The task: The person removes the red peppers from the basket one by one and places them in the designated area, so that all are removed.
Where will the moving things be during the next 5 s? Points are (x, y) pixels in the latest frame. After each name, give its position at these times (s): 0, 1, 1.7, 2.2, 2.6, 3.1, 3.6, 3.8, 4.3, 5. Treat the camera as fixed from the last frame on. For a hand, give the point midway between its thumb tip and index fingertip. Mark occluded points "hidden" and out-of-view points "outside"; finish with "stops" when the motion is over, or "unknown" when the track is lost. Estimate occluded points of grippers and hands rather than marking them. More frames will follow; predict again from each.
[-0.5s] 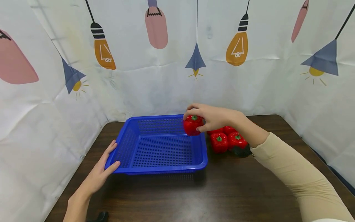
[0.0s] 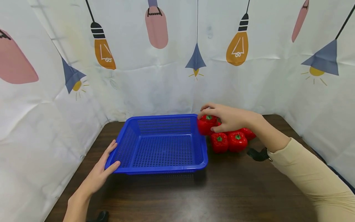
red bell pepper: (207, 125) (239, 125) (255, 129) (259, 133) (259, 138) (257, 141) (255, 142) stops
right hand: (200, 125) (236, 126) (250, 131) (255, 135) (255, 141) (254, 144) (251, 145) (251, 145) (252, 145) (253, 138)

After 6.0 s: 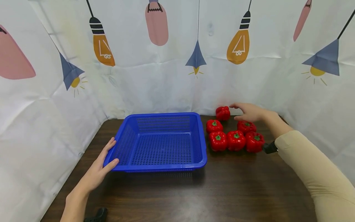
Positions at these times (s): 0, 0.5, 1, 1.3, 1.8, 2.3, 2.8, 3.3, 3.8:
red bell pepper: (223, 113) (222, 114) (227, 124) stops
right hand: (228, 113) (220, 113) (221, 114) (221, 120) (223, 125) stops

